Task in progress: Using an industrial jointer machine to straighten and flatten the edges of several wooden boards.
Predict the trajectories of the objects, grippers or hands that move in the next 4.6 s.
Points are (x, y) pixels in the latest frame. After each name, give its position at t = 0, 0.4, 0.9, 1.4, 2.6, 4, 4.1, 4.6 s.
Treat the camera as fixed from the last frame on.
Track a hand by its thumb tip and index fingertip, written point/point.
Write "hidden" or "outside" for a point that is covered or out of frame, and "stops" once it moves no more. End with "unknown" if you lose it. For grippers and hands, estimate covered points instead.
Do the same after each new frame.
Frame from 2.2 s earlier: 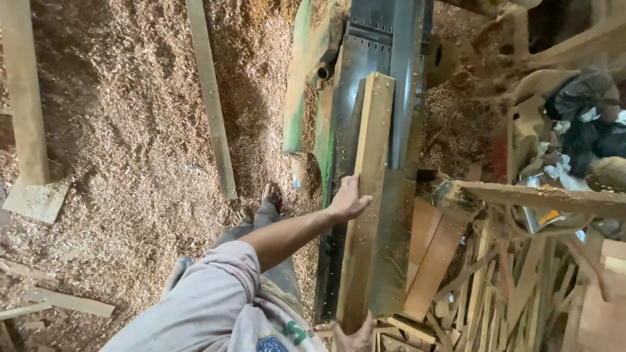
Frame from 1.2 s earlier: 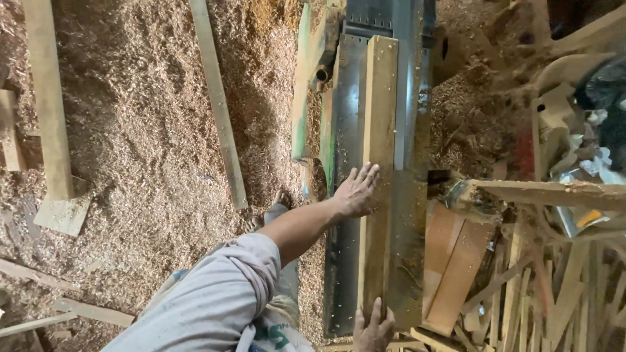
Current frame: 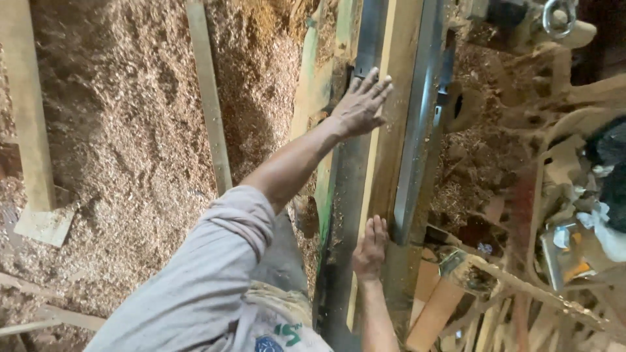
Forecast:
squared light-brown wooden board: (389, 137) (394, 78) outside outside (371, 260) (388, 153) (388, 141) (391, 100)
left hand: (384, 122)/(391, 87) (197, 223)/(178, 212) (258, 261)/(263, 258) (252, 239)/(243, 235) (367, 330)/(377, 293) (387, 170)/(400, 133) (385, 157)/(396, 121) (280, 126)/(270, 102)
right hand: (365, 234)/(372, 217) (376, 131)/(381, 116) outside outside outside (364, 251)/(368, 234) (362, 236)/(368, 220) (371, 170)/(375, 155)

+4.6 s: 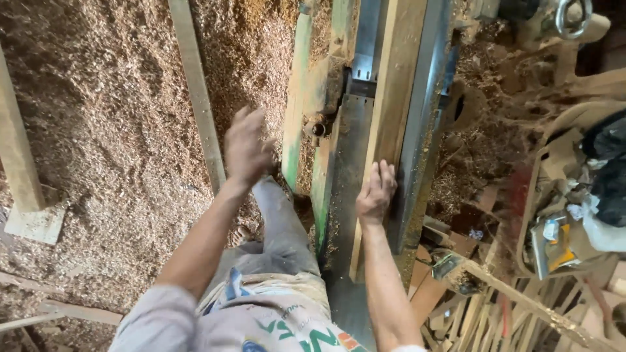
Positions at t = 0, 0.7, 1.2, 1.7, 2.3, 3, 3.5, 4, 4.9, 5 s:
squared light-brown wooden board: (392, 106) outside outside outside (318, 76) (344, 203) (346, 214) (360, 286) (371, 262) (372, 257)
left hand: (276, 135)/(265, 110) (213, 206)/(201, 210) (205, 186)/(197, 191) (250, 126)/(247, 126) (253, 260)/(257, 235) (359, 170)/(328, 133) (362, 252)/(325, 213) (357, 326)/(350, 306) (370, 303)/(381, 270) (370, 300)/(381, 264)
right hand: (370, 177)/(374, 163) outside outside outside (341, 126)/(279, 114) (344, 299)/(304, 294) (311, 351)/(340, 332) unknown

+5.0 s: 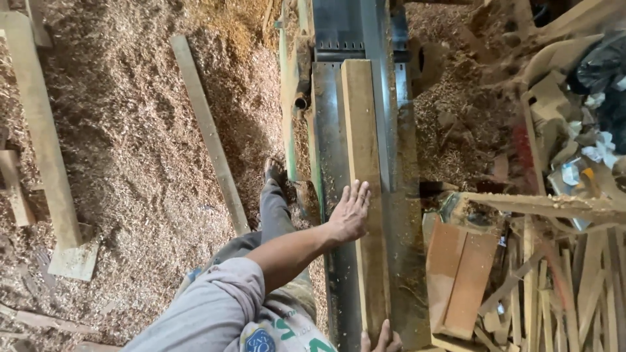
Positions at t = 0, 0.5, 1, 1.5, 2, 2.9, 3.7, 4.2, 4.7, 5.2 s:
squared light-brown wooden board: (367, 196) (365, 178) (365, 152) (361, 118) (356, 84) (349, 60) (338, 11) outside outside outside
left hand: (369, 228)/(371, 190) (365, 208)/(370, 168) (366, 182)/(368, 140) (360, 143)/(365, 105) (344, 78)/(358, 58) (205, 207)/(192, 217) (212, 147)/(206, 158) (212, 154)/(207, 170) (216, 112)/(211, 125) (204, 129)/(209, 143)
right hand: (365, 333)/(387, 323) (363, 311)/(386, 300) (362, 286)/(371, 271) (362, 249)/(366, 234) (356, 198)/(359, 186) (345, 130)/(349, 119) (335, 49)/(338, 37) (332, 1)/outside outside outside

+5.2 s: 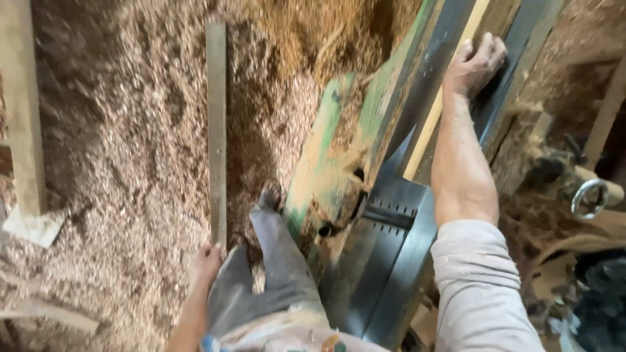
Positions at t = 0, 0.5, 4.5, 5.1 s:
squared light-brown wooden board: (486, 29) (441, 70) (376, 322) (407, 267)
left hand: (219, 245)/(218, 254) (275, 216)/(266, 204) (387, 325)/(383, 304) (428, 220)/(430, 218)
right hand: (472, 43)/(488, 33) (412, 90)/(437, 91) outside outside/(381, 346)

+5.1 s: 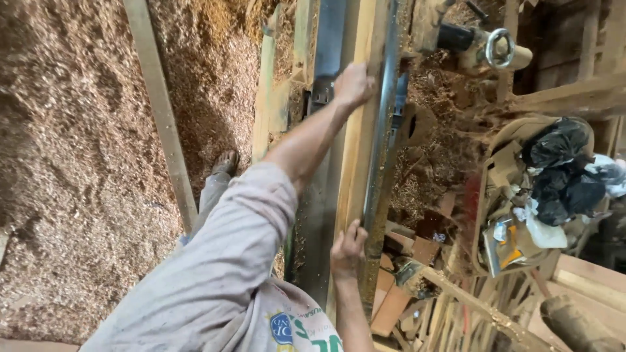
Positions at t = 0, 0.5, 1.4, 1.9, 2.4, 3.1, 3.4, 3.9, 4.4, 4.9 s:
squared light-brown wooden board: (360, 132) (360, 90) outside (357, 54) (351, 188) (348, 180) (351, 133) (357, 73) outside outside
left hand: (367, 78)/(369, 79) (233, 101)/(226, 94) (180, 199)/(176, 203) (225, 126)/(212, 110) (340, 226)/(347, 201) (346, 168)/(354, 151) (318, 115)/(312, 95) (173, 187)/(163, 183) (188, 187)/(181, 188) (195, 149)/(189, 146)
right hand: (342, 234)/(355, 220) (345, 140)/(360, 123) outside (349, 103)/(362, 81) (330, 306)/(343, 295) (336, 265)/(345, 250) (340, 197)/(350, 181) (353, 89)/(361, 66) outside (366, 11)/outside

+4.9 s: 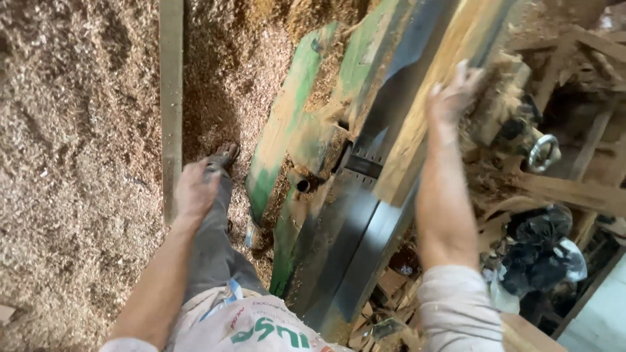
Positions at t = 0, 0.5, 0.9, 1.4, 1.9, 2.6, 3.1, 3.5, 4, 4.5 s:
squared light-brown wooden board: (450, 68) (391, 195) (349, 281) (340, 300) (356, 274) (374, 222) (395, 171) (413, 137) (422, 111) (440, 66)
left hand: (219, 171)/(211, 163) (386, 211)/(387, 183) (351, 315)/(349, 286) (342, 327)/(344, 300) (366, 293)/(359, 260) (391, 198)/(390, 177) (425, 137)/(422, 117) (420, 79)/(417, 59) (222, 105)/(213, 96) (183, 168)/(175, 167)
right hand: (440, 80)/(478, 67) (344, 279)/(361, 267) outside outside outside (329, 312)/(346, 303) (353, 258)/(370, 246) (381, 206)/(395, 195) (401, 147)/(421, 130) (430, 82)/(452, 59)

